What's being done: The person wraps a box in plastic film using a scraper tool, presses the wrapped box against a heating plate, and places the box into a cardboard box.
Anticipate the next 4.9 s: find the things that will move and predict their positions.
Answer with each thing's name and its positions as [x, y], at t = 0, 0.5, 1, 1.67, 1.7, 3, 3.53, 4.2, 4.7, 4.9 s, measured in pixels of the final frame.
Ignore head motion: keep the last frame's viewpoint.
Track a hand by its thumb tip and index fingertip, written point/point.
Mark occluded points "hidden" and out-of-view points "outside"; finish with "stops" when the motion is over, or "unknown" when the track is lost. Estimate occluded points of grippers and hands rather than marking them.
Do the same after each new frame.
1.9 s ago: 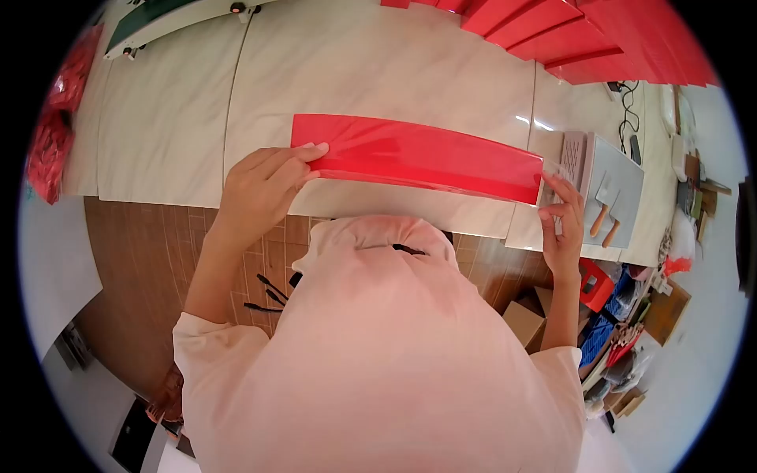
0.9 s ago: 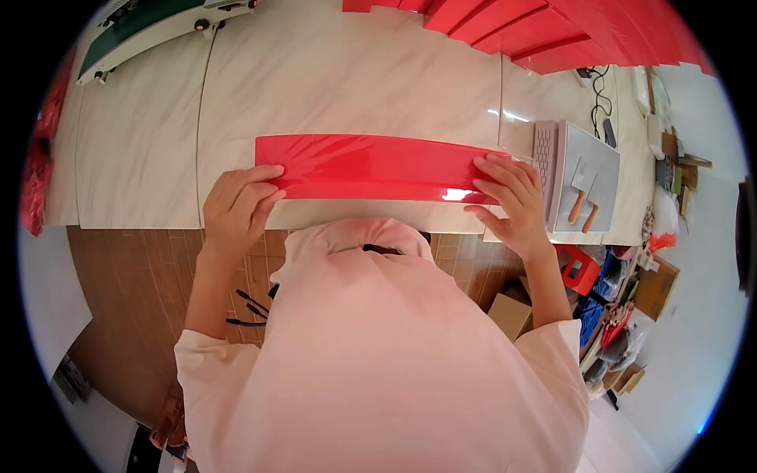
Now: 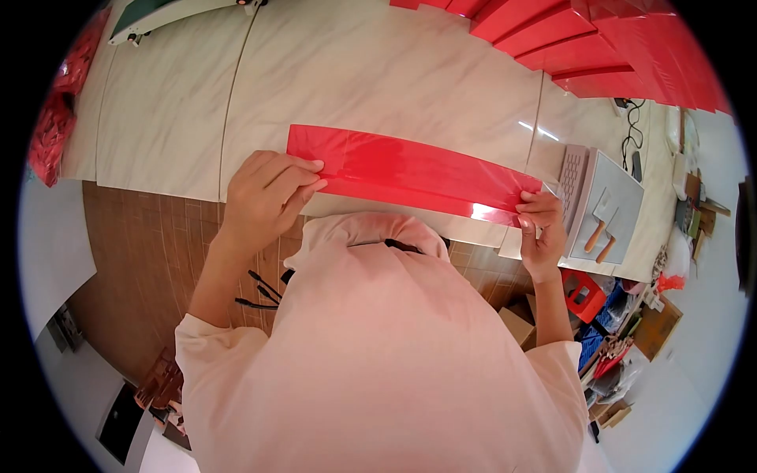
red box wrapped in clear film: [416, 173] [419, 174] [419, 172] [417, 172] [418, 172] [418, 176] [417, 174] [429, 180] stops
right hand: [516, 213]/[524, 216] [512, 226]/[527, 212] [521, 216]/[529, 218] [521, 211]/[531, 216] [521, 211]/[531, 216] [525, 213]/[528, 207] [378, 218]/[347, 183] [526, 204]/[528, 186] [600, 226]/[608, 236] [609, 206]/[614, 201]

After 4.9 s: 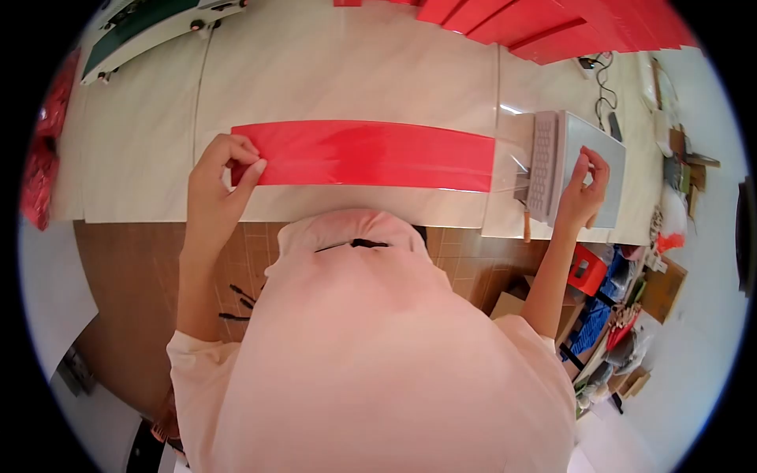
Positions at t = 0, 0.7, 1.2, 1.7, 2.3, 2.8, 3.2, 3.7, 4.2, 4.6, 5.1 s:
red box wrapped in clear film: [364, 153] [363, 153] [370, 153] [368, 158] [364, 157] [362, 156] [364, 148] [363, 150] [363, 153] [387, 152] [356, 154]
wide metal scraper with wooden handle: [583, 182] [583, 182] [583, 182] [583, 182] [583, 182] [583, 182] [583, 182] [583, 182] [583, 182] [585, 180] [601, 153]
left hand: [260, 163]/[249, 164] [315, 176]/[320, 147] [323, 175]/[336, 141] [320, 189]/[336, 156] [320, 187]/[313, 177] [318, 188]/[317, 171] [318, 167]/[308, 160] [317, 166]/[303, 163] [315, 164]/[301, 165] [316, 163]/[304, 161] [311, 166]/[295, 166]
right hand: [579, 156]/[584, 150] [393, 179]/[403, 155] [395, 175]/[398, 146] [393, 185]/[403, 171] [399, 189]/[402, 175] [407, 190]/[422, 193] [403, 171]/[420, 168] [405, 162]/[420, 161] [479, 142]/[493, 146] [595, 192]/[600, 199] [597, 174]/[589, 176]

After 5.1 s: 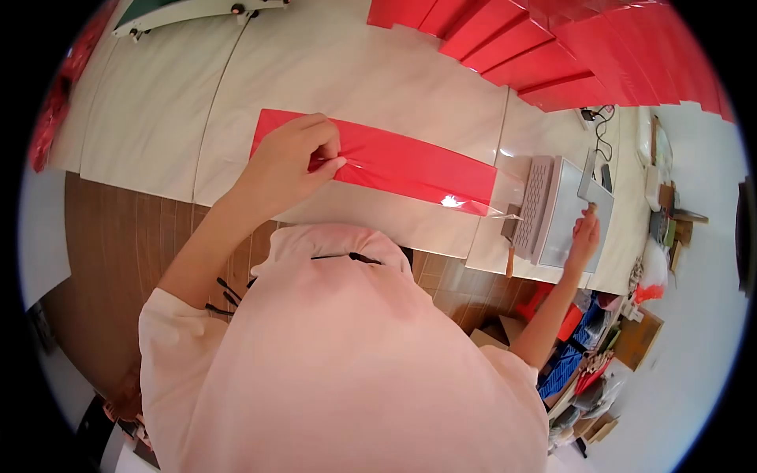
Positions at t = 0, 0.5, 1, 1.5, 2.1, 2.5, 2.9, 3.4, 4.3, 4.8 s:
red box wrapped in clear film: [378, 158] [370, 156] [370, 148] [379, 159] [382, 160] [389, 162] [389, 162] [405, 163] stops
wide metal scraper with wooden handle: [590, 197] [409, 211] [423, 175] [437, 143] [453, 181] [424, 201] [521, 168] [568, 221] [587, 221] [587, 221]
right hand: [585, 216]/[577, 218] [454, 229]/[457, 210] [468, 196]/[472, 177] [477, 165]/[483, 153] [452, 238]/[450, 233] [413, 250]/[422, 251] [507, 220]/[496, 219] [570, 225]/[558, 228] [509, 204]/[513, 211] [537, 203]/[542, 213]

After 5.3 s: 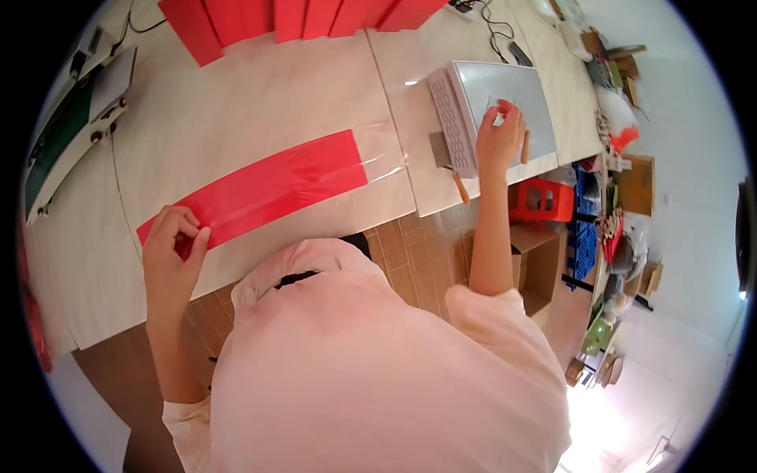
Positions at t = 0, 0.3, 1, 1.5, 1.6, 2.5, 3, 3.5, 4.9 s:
red box wrapped in clear film: [252, 193] [252, 194] [241, 201] [245, 200] [245, 200] [237, 203] [255, 195] [244, 198] [210, 216]
wide metal scraper with wooden handle: [492, 114] [494, 124] [266, 224] [315, 202] [324, 197] [471, 154] [496, 120] stops
narrow metal scraper with wooden handle: [525, 132] [525, 132] [525, 132] [525, 132] [525, 132] [525, 132] [525, 132] [521, 126] [273, 202]
left hand: [203, 231]/[188, 239] [202, 232]/[188, 239] [205, 233]/[191, 240] [204, 232]/[190, 240] [204, 232]/[190, 240] [200, 235]/[184, 242] [201, 233]/[188, 240] [196, 245]/[181, 243] [168, 255]/[157, 259]
right hand: [488, 114]/[499, 110] [489, 133]/[495, 132] [305, 267]/[318, 254] [339, 236]/[361, 243] [348, 229]/[369, 237] [477, 184]/[480, 193] [497, 125]/[495, 135] [519, 133]/[527, 134] [343, 211]/[346, 178]

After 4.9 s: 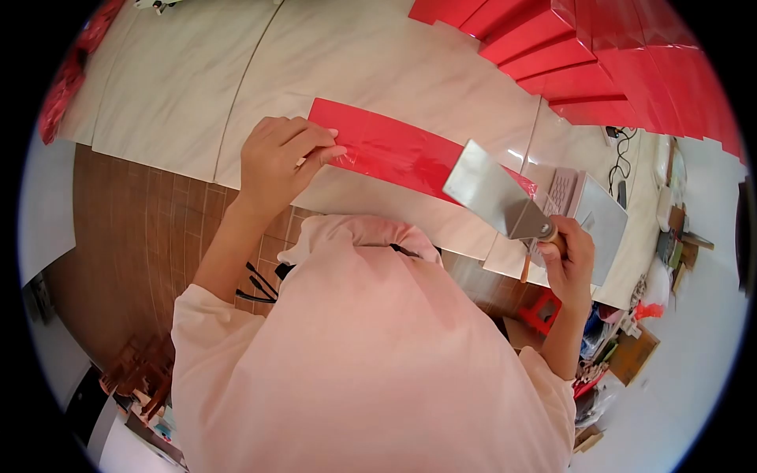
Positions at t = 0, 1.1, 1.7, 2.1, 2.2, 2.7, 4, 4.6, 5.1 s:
red box wrapped in clear film: [420, 157] [410, 146] [417, 156] [417, 150] [417, 151] [405, 141] [425, 163] [427, 162] [415, 155]
narrow metal scraper with wooden handle: [509, 203] [418, 173] [381, 114] [368, 97] [367, 95] [340, 153] [610, 224] [590, 263] [586, 265]
left hand: [337, 149]/[326, 142] [332, 137]/[319, 132] [303, 123]/[282, 93] [300, 122]/[275, 87] [300, 124]/[274, 87] [287, 123]/[294, 120] [253, 112]/[261, 107] [335, 132]/[320, 99] [300, 115]/[291, 105]
right hand: [532, 243]/[544, 224] [466, 192]/[468, 182] [445, 129]/[447, 123] [428, 110]/[433, 105] [425, 108]/[432, 103] [420, 173]/[421, 162] [605, 241]/[598, 241] [588, 262]/[593, 266] [539, 201]/[527, 199]

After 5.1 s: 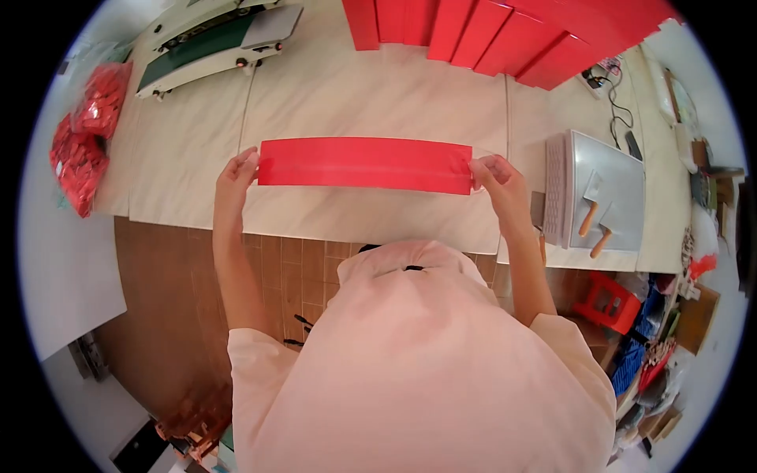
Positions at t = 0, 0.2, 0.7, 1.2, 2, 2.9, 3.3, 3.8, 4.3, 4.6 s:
red box wrapped in clear film: [367, 163] [367, 162] [369, 163] [344, 158] [360, 159] [393, 179] [423, 164] [481, 169] [483, 168] [476, 167]
left hand: [253, 156]/[252, 152] [254, 156]/[259, 162] [221, 161]/[231, 167] [252, 157]/[261, 166] [249, 150]/[254, 162] [290, 171]/[309, 164] [272, 161]/[297, 143] [375, 125]/[356, 105] [579, 203]/[566, 197] [563, 190]/[555, 193]
right hand: [475, 160]/[472, 165] [485, 157]/[480, 167] [539, 168]/[531, 171] [381, 188]/[384, 131] [379, 191]/[375, 132] [345, 204]/[345, 148] [487, 208]/[514, 164] [574, 207]/[591, 195] [584, 212]/[590, 218] [604, 215]/[603, 215]

